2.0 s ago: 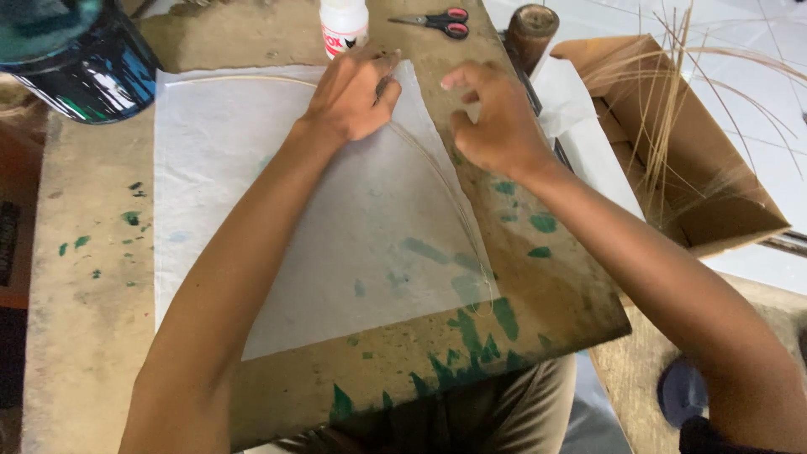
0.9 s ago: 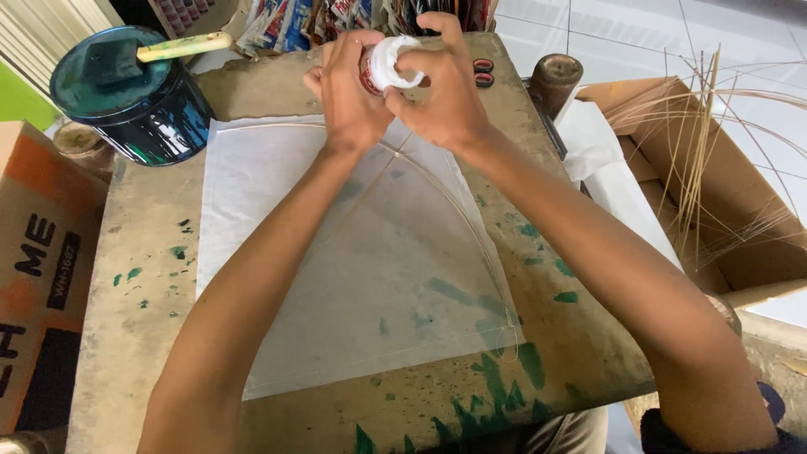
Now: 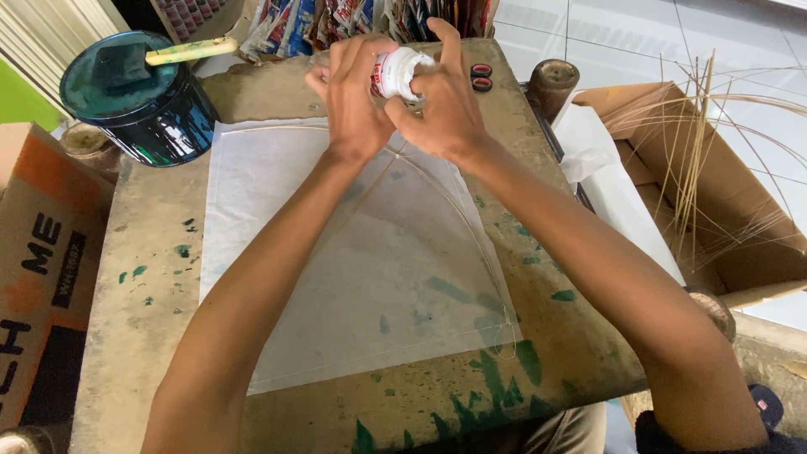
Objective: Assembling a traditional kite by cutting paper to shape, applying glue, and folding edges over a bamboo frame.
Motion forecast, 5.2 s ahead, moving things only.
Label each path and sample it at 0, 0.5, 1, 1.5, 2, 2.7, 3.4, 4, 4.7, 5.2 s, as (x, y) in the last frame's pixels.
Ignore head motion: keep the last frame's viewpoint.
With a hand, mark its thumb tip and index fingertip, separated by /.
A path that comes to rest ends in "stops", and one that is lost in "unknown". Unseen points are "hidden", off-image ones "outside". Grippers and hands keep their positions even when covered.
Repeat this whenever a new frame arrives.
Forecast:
white glue bottle with red label: (398, 74) (398, 78) (398, 78) (375, 70) (375, 93) stops
left hand: (371, 109)/(399, 54) (379, 97)/(401, 58) (404, 106)/(395, 56) (391, 102)/(361, 59) (413, 160)/(430, 139) (441, 204)/(454, 196) (442, 205)/(457, 190) stops
right hand: (395, 101)/(415, 112) (394, 104)/(413, 109) (410, 119)/(408, 94) (492, 155)/(461, 128) (508, 198)/(469, 187) (490, 208)/(470, 196) (493, 212)/(467, 196) (499, 232)/(475, 218) (512, 253)/(483, 240) (497, 210)/(472, 196)

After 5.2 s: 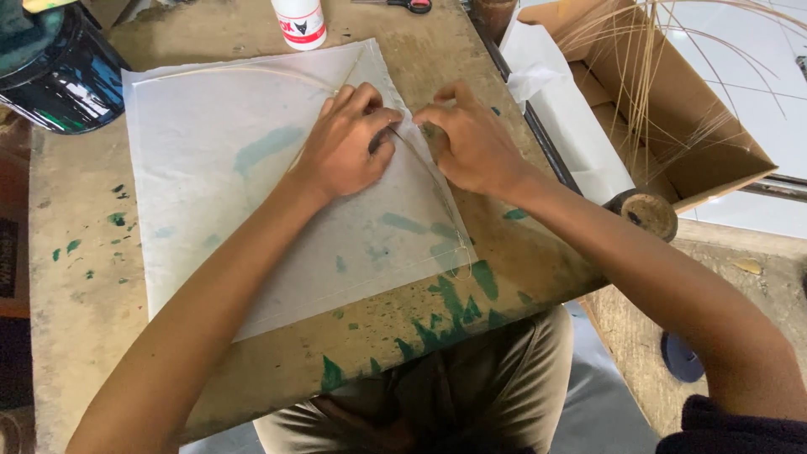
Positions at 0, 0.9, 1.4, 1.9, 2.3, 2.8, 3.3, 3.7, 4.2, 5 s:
white glue bottle with red label: (300, 20) (300, 20) (300, 20) (300, 20) (300, 20) (300, 20) (300, 20) outside (309, 14) (332, 30)
left hand: (385, 138)/(401, 120) (384, 136)/(398, 120) (384, 137)/(401, 118) (384, 136)/(401, 117) (384, 137)/(400, 120) (380, 133)/(396, 120) (329, 38)/(260, 0) (317, 16)/outside (321, 31)/outside (351, 69)/outside
right hand: (442, 134)/(415, 124) (442, 145)/(434, 149) (460, 172)/(435, 167) (465, 176)/(436, 172) (470, 195)/(443, 185) (502, 143)/(458, 132) (346, 21)/outside (311, 15)/outside (321, 48)/(340, 54) (364, 84)/(350, 47)

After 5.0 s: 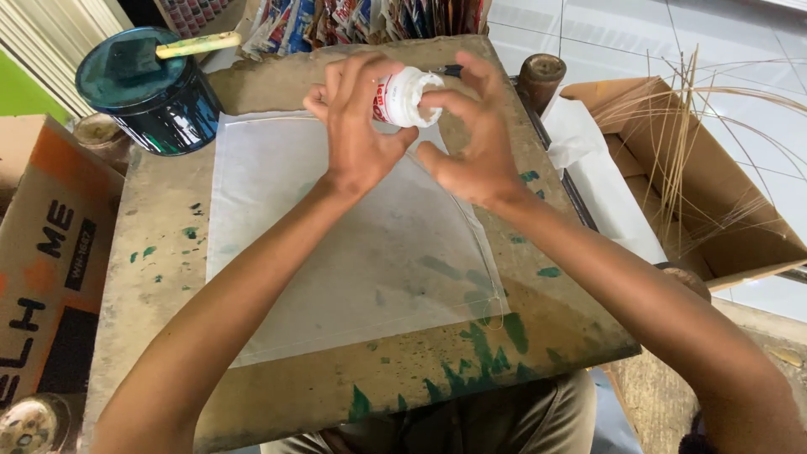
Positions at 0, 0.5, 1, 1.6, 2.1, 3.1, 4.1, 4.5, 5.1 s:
white glue bottle with red label: (405, 98) (410, 104) (412, 107) (384, 82) (369, 79) (384, 118) stops
left hand: (414, 128)/(404, 71) (403, 124)/(411, 76) (415, 110)/(414, 78) (395, 112)/(376, 65) (387, 103)/(354, 63) (462, 245)/(476, 240) stops
right hand: (425, 143)/(419, 113) (413, 143)/(426, 139) (416, 141)/(430, 146) (483, 188)/(482, 128) (504, 222)/(493, 185) (515, 263)/(492, 243) (508, 263)/(487, 246) (516, 267)/(489, 252) (524, 287)/(495, 276)

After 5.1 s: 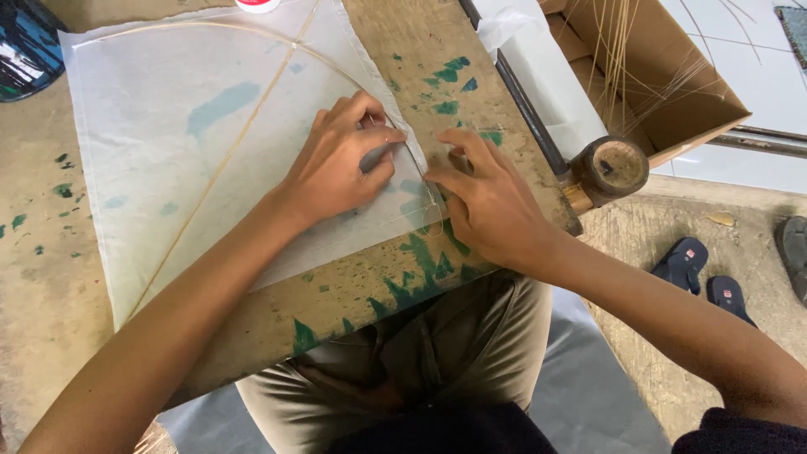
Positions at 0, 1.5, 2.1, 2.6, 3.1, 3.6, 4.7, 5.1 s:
white glue bottle with red label: (257, 4) hidden hidden hidden hidden hidden outside outside
white paper kite with bamboo frame: (242, 141) (238, 143) (238, 143) (239, 143) (236, 143) (243, 144) (263, 157) (263, 157)
left hand: (388, 155)/(400, 146) (388, 153)/(405, 140) (388, 152)/(405, 139) (389, 152)/(406, 138) (389, 153)/(405, 138) (388, 154)/(404, 139) outside outside
right hand: (459, 186)/(428, 180) (477, 221)/(446, 216) (473, 222)/(444, 213) (469, 221)/(440, 216) (467, 218)/(439, 199) (480, 197)/(458, 191) outside outside

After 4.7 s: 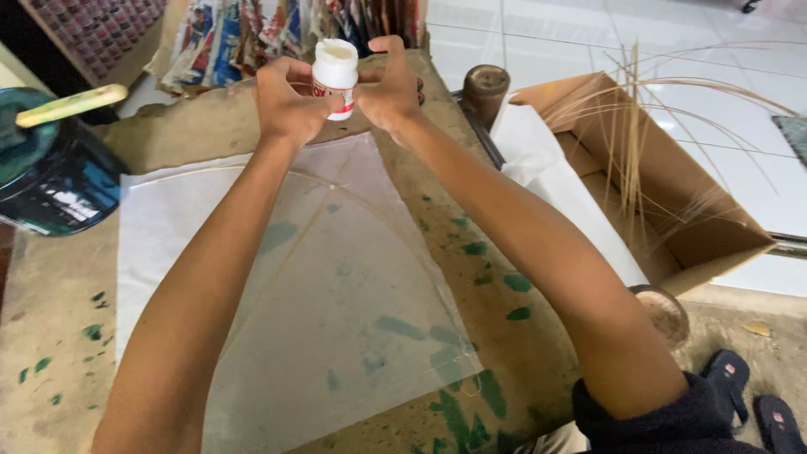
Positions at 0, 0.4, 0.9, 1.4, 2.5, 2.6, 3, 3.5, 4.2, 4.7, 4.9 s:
white paper kite with bamboo frame: (293, 290) (293, 290) (291, 294) (297, 295) (298, 290) (297, 291) (298, 289) (286, 278) (262, 281) (342, 347) (281, 389)
left hand: (346, 97)/(317, 77) (358, 104)/(331, 81) (333, 133)/(351, 132) (345, 135)/(356, 138) (347, 120)/(349, 126) (348, 117)/(349, 125) (349, 113)/(350, 121) (352, 111)/(355, 104) (302, 119)/(285, 103) (265, 184)/(236, 173) (187, 246)/(151, 232)
right hand: (348, 97)/(369, 49) (365, 93)/(381, 47) (380, 129)/(368, 94) (371, 133)/(360, 93) (365, 129)/(366, 84) (367, 129)/(367, 81) (360, 134)/(373, 81) (360, 122)/(378, 67) (330, 79)/(349, 10) (298, 134)/(300, 54) (176, 207)/(149, 113)

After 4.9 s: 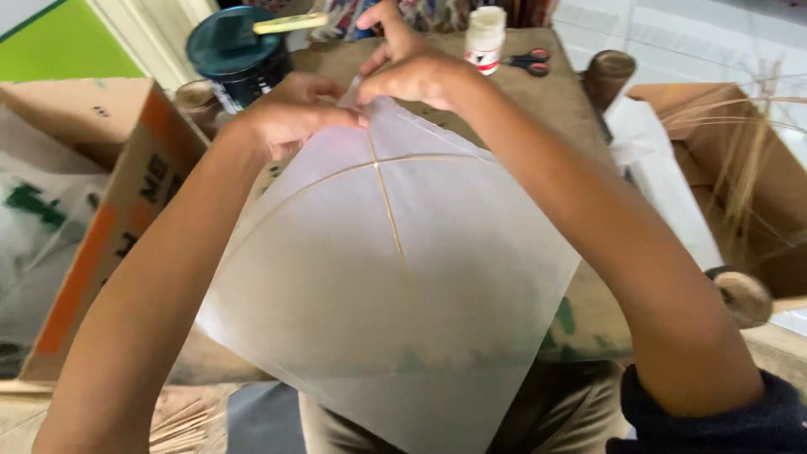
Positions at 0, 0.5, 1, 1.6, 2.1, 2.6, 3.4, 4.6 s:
white paper kite with bamboo frame: (395, 259) (352, 272) (341, 274) (338, 275) (330, 269) stops
left hand: (369, 124)/(345, 112) (280, 154)/(270, 142) (276, 164)/(265, 144) (276, 168)/(272, 141) (285, 170)/(267, 133) (416, 164)/(424, 149) (422, 166)/(426, 154) (438, 164)/(434, 159)
right hand: (360, 101)/(359, 29) (270, 135)/(269, 64) (302, 112)/(307, 49) (463, 159)/(454, 121) (462, 151)/(454, 113) (451, 167)/(438, 124) (450, 169)/(436, 125) (467, 165)/(450, 129)

